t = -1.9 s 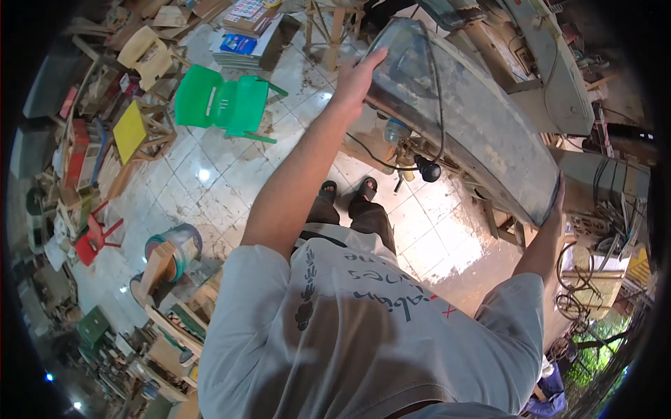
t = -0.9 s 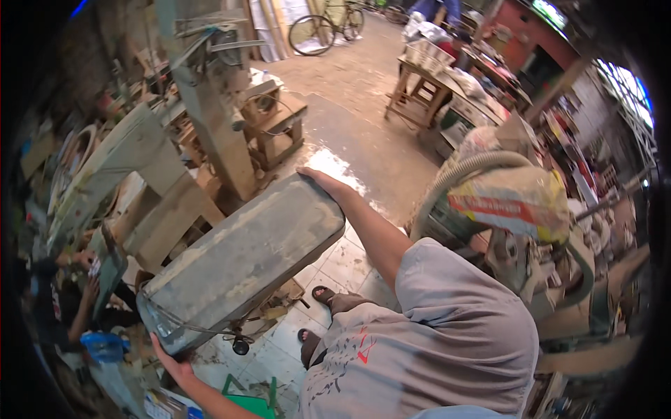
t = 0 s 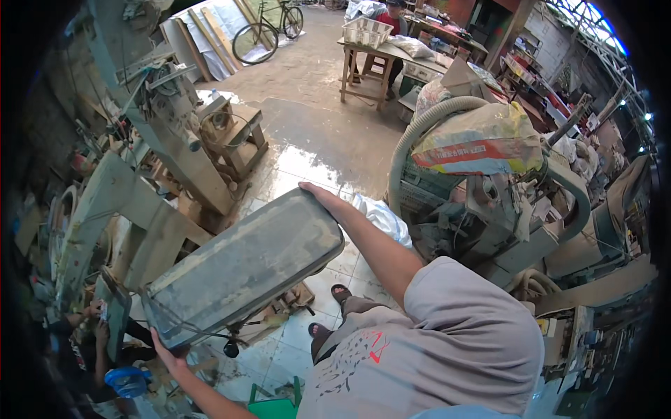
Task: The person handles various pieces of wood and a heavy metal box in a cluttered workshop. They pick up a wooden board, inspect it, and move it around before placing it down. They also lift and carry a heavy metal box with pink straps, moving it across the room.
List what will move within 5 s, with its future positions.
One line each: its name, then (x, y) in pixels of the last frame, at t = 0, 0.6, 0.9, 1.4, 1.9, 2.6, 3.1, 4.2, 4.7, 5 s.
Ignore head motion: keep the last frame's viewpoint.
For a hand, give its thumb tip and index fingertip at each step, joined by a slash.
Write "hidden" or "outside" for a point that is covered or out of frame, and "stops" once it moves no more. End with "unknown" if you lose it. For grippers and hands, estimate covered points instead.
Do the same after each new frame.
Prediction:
drill press with grey metal top cover: (245, 267) (247, 267) (239, 269) (235, 273) (249, 268) (239, 269) (244, 266) (294, 273) stops
left hand: (149, 331)/(162, 324) (150, 323)/(163, 315) (141, 333)/(152, 334) (137, 344)/(152, 346) (146, 340)/(159, 339) (150, 317)/(161, 311) (153, 328)/(162, 321) (291, 377)/(287, 368) (298, 382)/(290, 376) (292, 380)/(288, 371)
right hand: (301, 184)/(296, 200) (303, 182)/(299, 197) (289, 195)/(292, 200) (295, 200)/(302, 197) (302, 200)/(303, 201) (332, 211)/(323, 216) (329, 208)/(321, 214) (291, 148)/(291, 161) (292, 153)/(291, 162) (299, 151)/(298, 160)

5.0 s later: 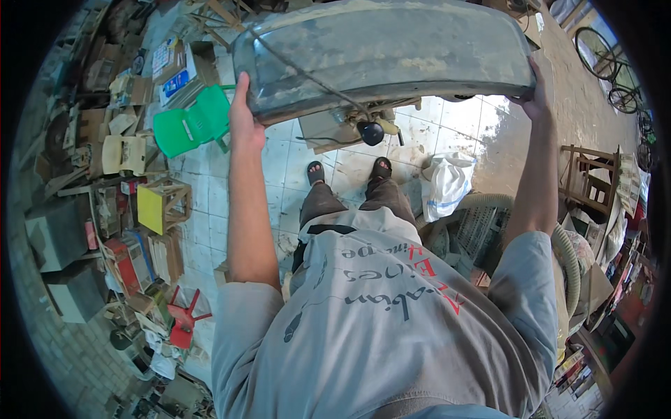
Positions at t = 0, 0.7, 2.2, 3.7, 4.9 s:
drill press with grey metal top cover: (386, 52) (387, 103) (363, 181) (352, 235) (385, 289)
left hand: (242, 76)/(256, 75) (231, 76)/(249, 77) (241, 83)/(264, 86) (229, 254)/(250, 232) (254, 274)/(270, 233)
right hand: (531, 58)/(517, 63) (521, 189)/(509, 180) (461, 304)/(461, 285) (494, 292)/(489, 276) (465, 348)/(464, 334)

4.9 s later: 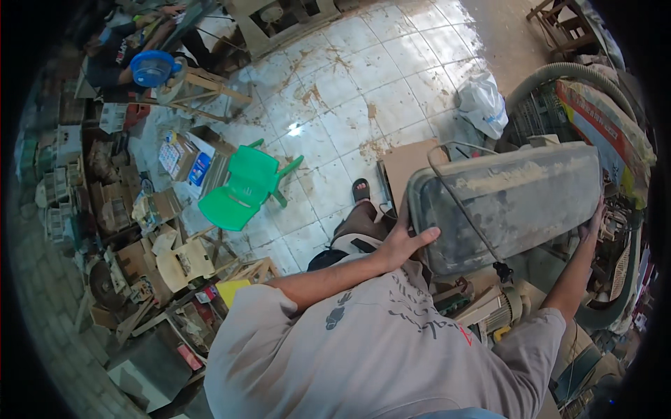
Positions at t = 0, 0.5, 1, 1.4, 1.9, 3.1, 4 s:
drill press with grey metal top cover: (514, 204) (509, 203) (516, 207) (516, 207) (516, 207) (513, 197) (514, 151)
left hand: (435, 231)/(417, 190) (424, 230)/(414, 195) (332, 84)/(347, 84) (379, 22)/(384, 26) (429, 10)/(422, 16) (588, 222)/(573, 218) (592, 163)/(576, 164)
right hand: (601, 196)/(592, 190) (580, 251)/(576, 247) (427, 275)/(430, 271) (343, 189)/(344, 191) (411, 131)/(406, 133) (392, 232)/(397, 223) (406, 240)/(403, 236)

